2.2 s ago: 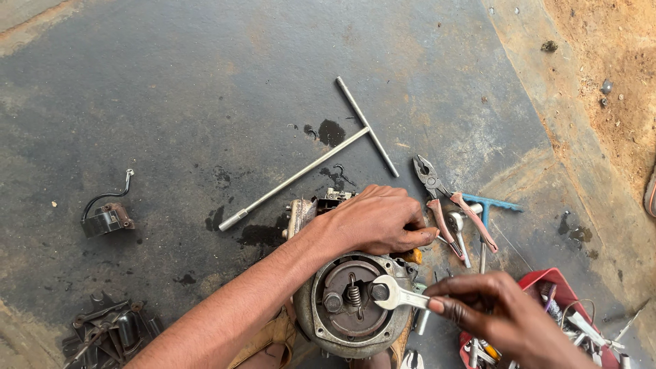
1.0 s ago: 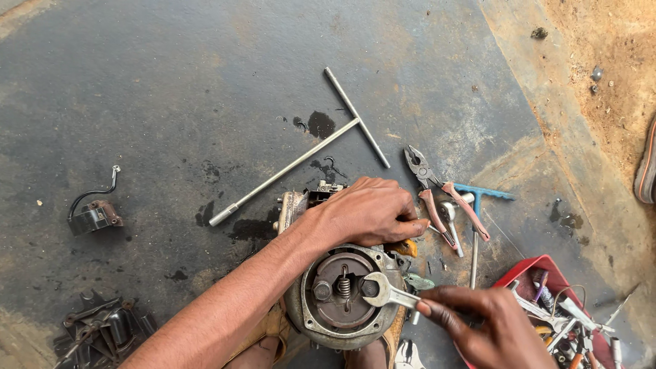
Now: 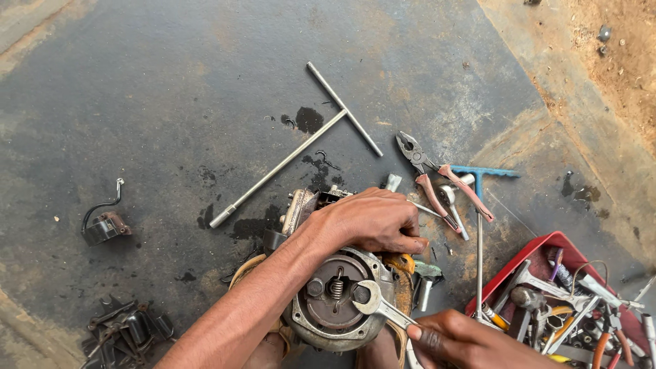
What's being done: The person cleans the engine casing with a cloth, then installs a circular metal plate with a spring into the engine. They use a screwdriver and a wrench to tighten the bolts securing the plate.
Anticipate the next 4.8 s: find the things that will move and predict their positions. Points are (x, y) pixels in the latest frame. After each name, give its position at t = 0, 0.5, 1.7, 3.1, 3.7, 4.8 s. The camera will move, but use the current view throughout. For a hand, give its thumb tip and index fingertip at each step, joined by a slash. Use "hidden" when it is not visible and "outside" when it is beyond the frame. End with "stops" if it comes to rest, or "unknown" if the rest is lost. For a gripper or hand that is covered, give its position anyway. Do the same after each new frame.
silver open-end wrench: (395, 315) (396, 313) (389, 297) (392, 298) (365, 284) (393, 313)
dark hex bolt: (361, 294) (364, 294) (355, 280) (360, 277) hidden (369, 284)
dark hex bolt: (315, 288) (315, 288) (315, 288) (315, 288) (320, 281) (329, 280)
left hand: (422, 250)/(386, 247) (425, 246)/(388, 241) (426, 239)/(380, 235) (418, 237)/(386, 237) (423, 233)/(387, 232) (423, 227)/(389, 234)
right hand: (422, 351)/(411, 331) (436, 351)/(408, 325) (402, 308)/(407, 323) (406, 314)/(409, 300) (385, 294)/(383, 279) (429, 334)/(421, 322)

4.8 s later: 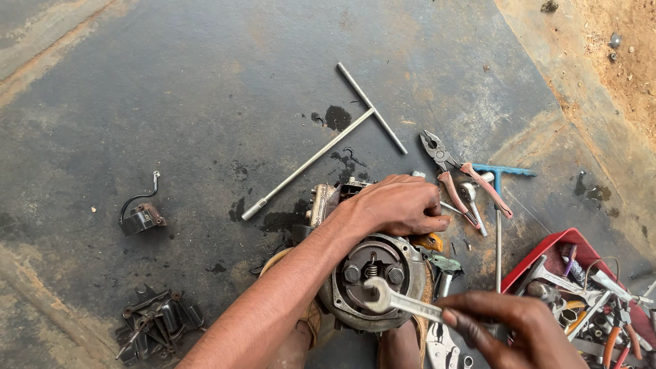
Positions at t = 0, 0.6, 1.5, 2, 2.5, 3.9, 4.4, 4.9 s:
silver open-end wrench: (414, 306) (386, 314) (393, 289) (421, 316) (399, 295) (399, 366) (402, 273) (394, 281)
right hand: (451, 326)/(441, 315) (392, 340)/(393, 336) (418, 305)/(415, 302) (447, 337)/(436, 325) (417, 312)/(416, 313) (434, 355)/(433, 359) (433, 279)/(424, 269) (410, 291)/(411, 291)

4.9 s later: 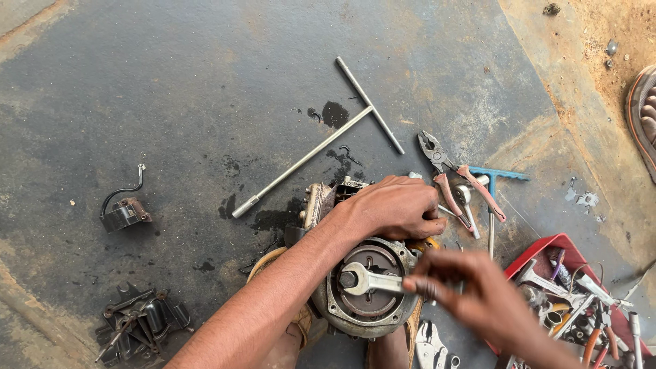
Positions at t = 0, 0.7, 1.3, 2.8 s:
silver open-end wrench: (386, 283) (382, 336) (390, 264) (386, 286)
right hand: (403, 294)/(404, 292) (422, 342)/(413, 333) (422, 260)/(419, 258) (415, 297)/(415, 291)

